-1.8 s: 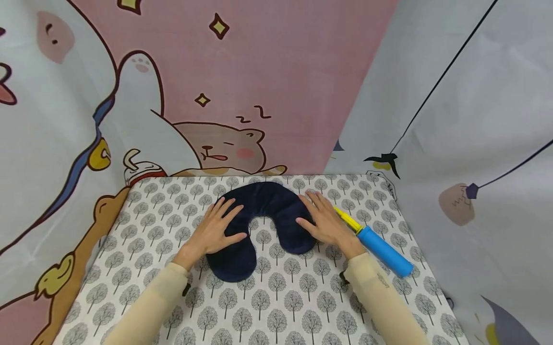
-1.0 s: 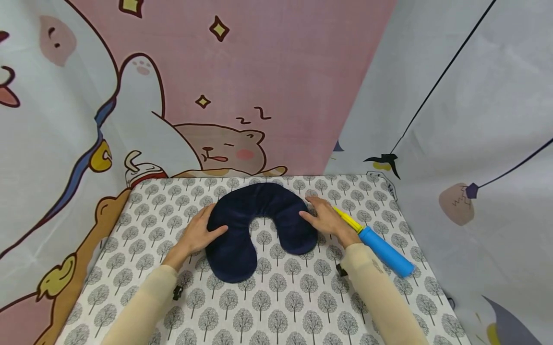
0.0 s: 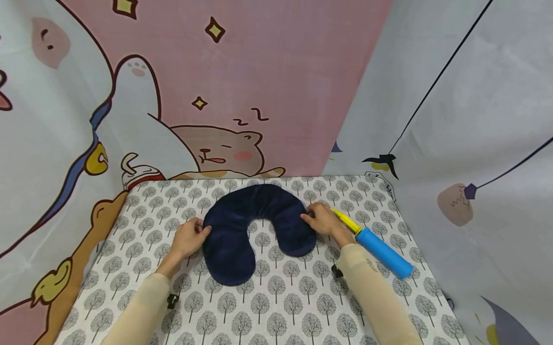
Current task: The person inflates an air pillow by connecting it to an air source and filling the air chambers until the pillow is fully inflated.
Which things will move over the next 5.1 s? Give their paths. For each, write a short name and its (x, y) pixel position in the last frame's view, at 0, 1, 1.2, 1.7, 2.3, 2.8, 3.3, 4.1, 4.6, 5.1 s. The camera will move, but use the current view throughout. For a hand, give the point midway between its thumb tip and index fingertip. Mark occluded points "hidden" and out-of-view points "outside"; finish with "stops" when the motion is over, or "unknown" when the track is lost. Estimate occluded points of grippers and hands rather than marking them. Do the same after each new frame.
navy U-shaped inflatable neck pillow: (260, 203) (256, 203) (256, 203) (257, 202) (257, 202) (257, 202) (256, 203) (259, 203) (271, 204) (272, 203)
left hand: (213, 228) (216, 207) (221, 199) (225, 196) (213, 214) (204, 234) (202, 243) (205, 231) (214, 205) (216, 204)
right hand: (309, 215) (310, 223) (309, 230) (309, 242) (310, 215) (305, 207) (306, 212) (310, 216) (314, 234) (315, 234)

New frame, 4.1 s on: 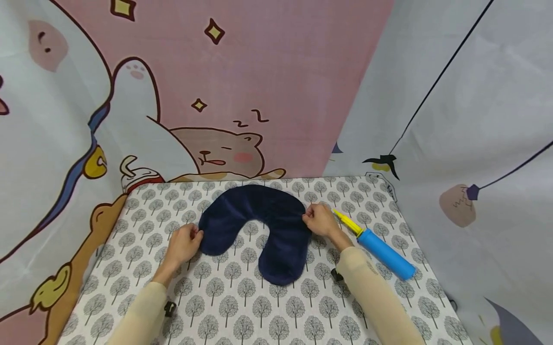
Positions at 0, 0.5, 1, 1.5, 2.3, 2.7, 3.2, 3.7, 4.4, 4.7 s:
navy U-shaped inflatable neck pillow: (259, 205) (271, 205) (273, 205) (272, 205) (272, 206) (272, 207) (275, 213) (271, 224) stops
left hand: (205, 234) (214, 207) (216, 206) (230, 224) (257, 259) (255, 259) (241, 254) (221, 240) (233, 235) (265, 254)
right hand: (311, 218) (315, 236) (316, 236) (313, 218) (308, 210) (310, 212) (314, 223) (302, 244) (296, 248) (296, 252)

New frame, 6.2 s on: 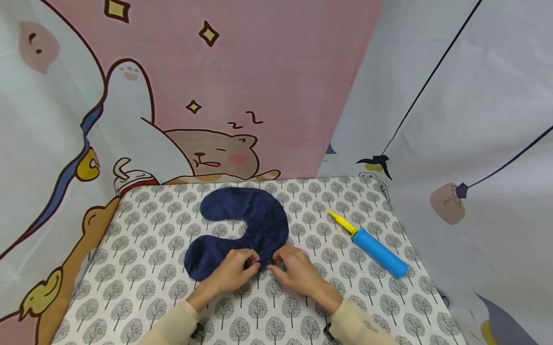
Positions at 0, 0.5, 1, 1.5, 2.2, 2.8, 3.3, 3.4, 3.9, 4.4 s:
left hand: (266, 265) (265, 264) (265, 264) (265, 266) (265, 266) (264, 268) (260, 275) (259, 275) (280, 256) (284, 254)
right hand: (277, 265) (278, 264) (278, 264) (280, 266) (277, 266) (287, 258) (297, 240) (296, 240) (295, 242) (297, 244)

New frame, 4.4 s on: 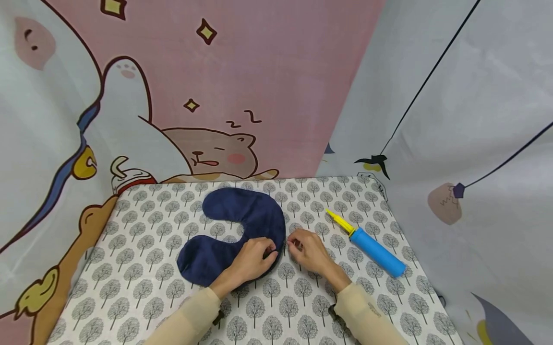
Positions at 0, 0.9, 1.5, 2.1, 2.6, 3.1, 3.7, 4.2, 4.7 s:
navy U-shaped inflatable neck pillow: (261, 228) (265, 238) (263, 238) (263, 240) stops
left hand: (282, 254) (273, 273) (289, 245) (293, 241) (292, 240) (291, 245) (274, 244) (265, 241) (265, 241)
right hand: (294, 244) (301, 231) (300, 231) (298, 232) (300, 230) (302, 224) (305, 222) (304, 224) (287, 247)

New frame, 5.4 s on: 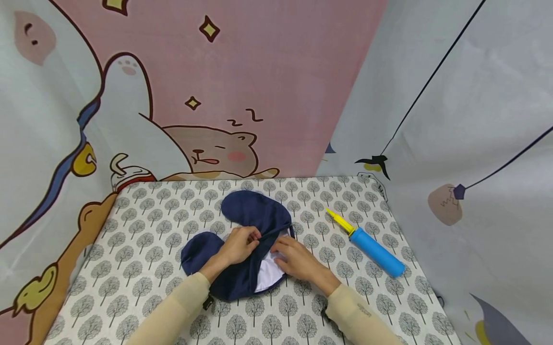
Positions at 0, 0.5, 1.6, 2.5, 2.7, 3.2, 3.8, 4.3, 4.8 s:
left hand: (265, 241) (265, 241) (273, 245) (279, 244) (280, 243) (281, 242) (278, 243) (278, 246) (277, 241)
right hand: (279, 257) (278, 255) (280, 246) (280, 240) (280, 239) (281, 238) (283, 235) (284, 237) (322, 233)

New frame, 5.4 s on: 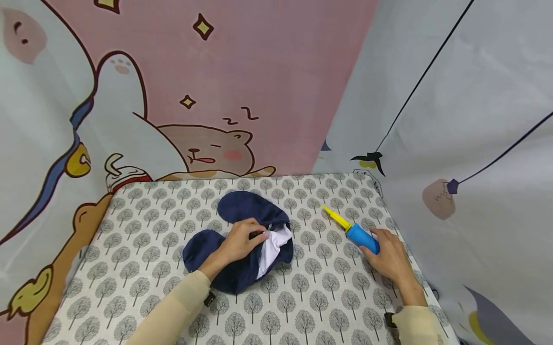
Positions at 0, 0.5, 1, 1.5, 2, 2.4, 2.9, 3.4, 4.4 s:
navy U-shaped inflatable neck pillow: (260, 239) (260, 238) (258, 237) (256, 237) (254, 236) (253, 236) stops
blue and yellow hand pump: (365, 241) (363, 239) (340, 228) (320, 229) (316, 228) (314, 228) (314, 228) (313, 228) (310, 227)
left hand: (274, 235) (273, 232) (270, 228) (268, 226) (268, 223) (267, 221) (265, 222) stops
right hand: (373, 239) (373, 241) (354, 233) (334, 233) (330, 231) (328, 230) stops

